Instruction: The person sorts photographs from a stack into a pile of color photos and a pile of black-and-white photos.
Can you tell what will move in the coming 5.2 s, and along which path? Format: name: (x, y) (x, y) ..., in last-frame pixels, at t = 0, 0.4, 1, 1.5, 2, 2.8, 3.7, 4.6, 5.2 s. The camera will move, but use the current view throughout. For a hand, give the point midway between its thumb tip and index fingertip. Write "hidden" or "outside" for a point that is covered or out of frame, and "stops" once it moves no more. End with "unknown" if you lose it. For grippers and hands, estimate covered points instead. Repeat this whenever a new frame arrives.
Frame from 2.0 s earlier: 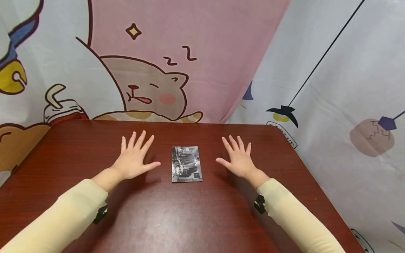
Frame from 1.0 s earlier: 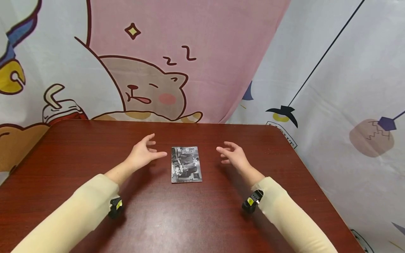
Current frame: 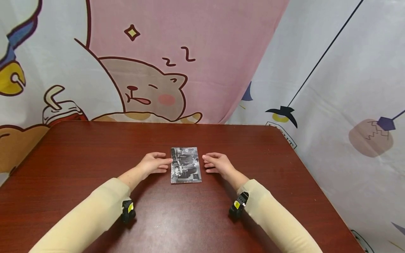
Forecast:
black-and-white photo with gray tones: (186, 165) (186, 165) (186, 165) (187, 163) (187, 159) (178, 157) (162, 157) (151, 162) (150, 165)
left hand: (173, 158) (175, 160) (176, 160) (177, 158) (177, 157) (169, 154) (153, 154) (142, 160) (140, 161)
right hand: (208, 156) (205, 158) (205, 156) (207, 154) (203, 158) (195, 156) (179, 156) (169, 161) (170, 160)

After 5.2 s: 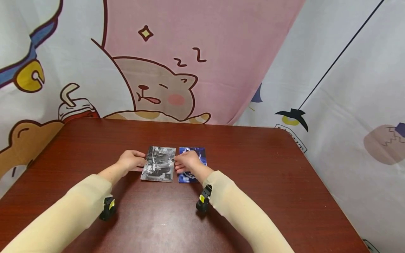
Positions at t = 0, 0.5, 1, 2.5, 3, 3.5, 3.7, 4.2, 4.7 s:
blue and purple photo: (193, 165) (193, 165) (193, 165) (194, 165) (194, 164) (196, 160) (197, 159) (197, 157) (201, 156)
left hand: (149, 160) (158, 153) (173, 152) (184, 160) (184, 158) (186, 156) (187, 155) (188, 154) (192, 152)
right hand: (178, 159) (185, 154) (198, 153) (211, 158) (211, 157) (211, 156) (211, 155) (211, 154) (215, 153)

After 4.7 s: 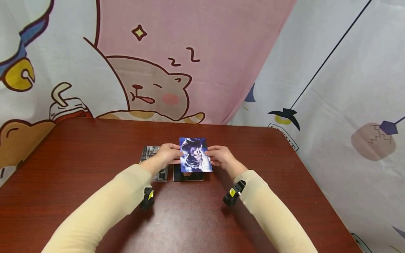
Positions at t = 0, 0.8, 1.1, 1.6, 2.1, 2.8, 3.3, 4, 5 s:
blue and purple photo: (196, 155) (207, 154) (212, 154) (219, 156) (223, 158) (225, 160) (222, 167) stops
left hand: (186, 151) (199, 150) (203, 150) (210, 153) (214, 157) (215, 159) (213, 153) (190, 145) (177, 155)
right hand: (210, 152) (222, 151) (226, 151) (232, 153) (236, 156) (237, 158) (239, 158) (225, 155) (208, 156)

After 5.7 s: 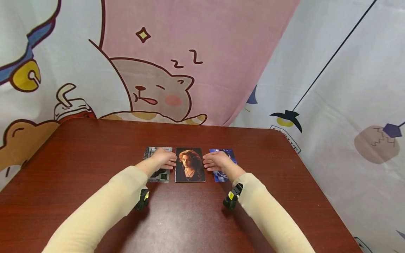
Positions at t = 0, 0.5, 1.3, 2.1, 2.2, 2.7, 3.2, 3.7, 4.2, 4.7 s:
color portrait photo of a woman: (190, 164) (190, 163) (193, 158) (196, 156) (196, 156) (203, 156) (209, 156) (216, 157) (223, 159) (225, 160)
left hand: (180, 157) (180, 155) (183, 152) (186, 150) (187, 150) (194, 149) (200, 150) (208, 152) (213, 153) (215, 156)
right hand: (208, 158) (209, 157) (208, 156) (211, 154) (212, 154) (217, 154) (224, 154) (231, 156) (237, 156) (240, 158)

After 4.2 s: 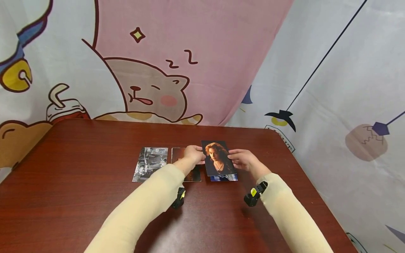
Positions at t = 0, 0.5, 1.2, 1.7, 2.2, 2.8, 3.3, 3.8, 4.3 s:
left hand: (209, 153) (211, 156) (211, 152) (186, 147) (173, 153) (173, 153) (173, 153) (173, 153) (180, 152)
right hand: (233, 155) (235, 157) (235, 158) (220, 155) (209, 156) (205, 157) stops

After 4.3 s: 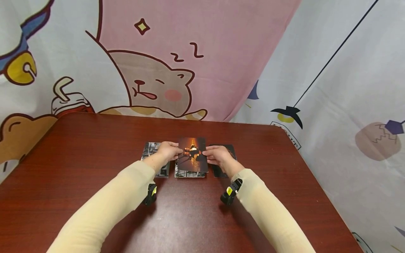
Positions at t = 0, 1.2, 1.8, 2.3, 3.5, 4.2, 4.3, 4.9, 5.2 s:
orange sunset photo: (192, 155) (201, 151) (212, 153) (221, 154) (227, 159) (224, 161) stops
left hand: (184, 148) (192, 145) (204, 147) (211, 149) (217, 153) (205, 148) (203, 147) (178, 145) (176, 148)
right hand: (208, 150) (216, 149) (226, 151) (234, 152) (241, 156) (237, 153) (235, 153) (217, 151) (211, 152)

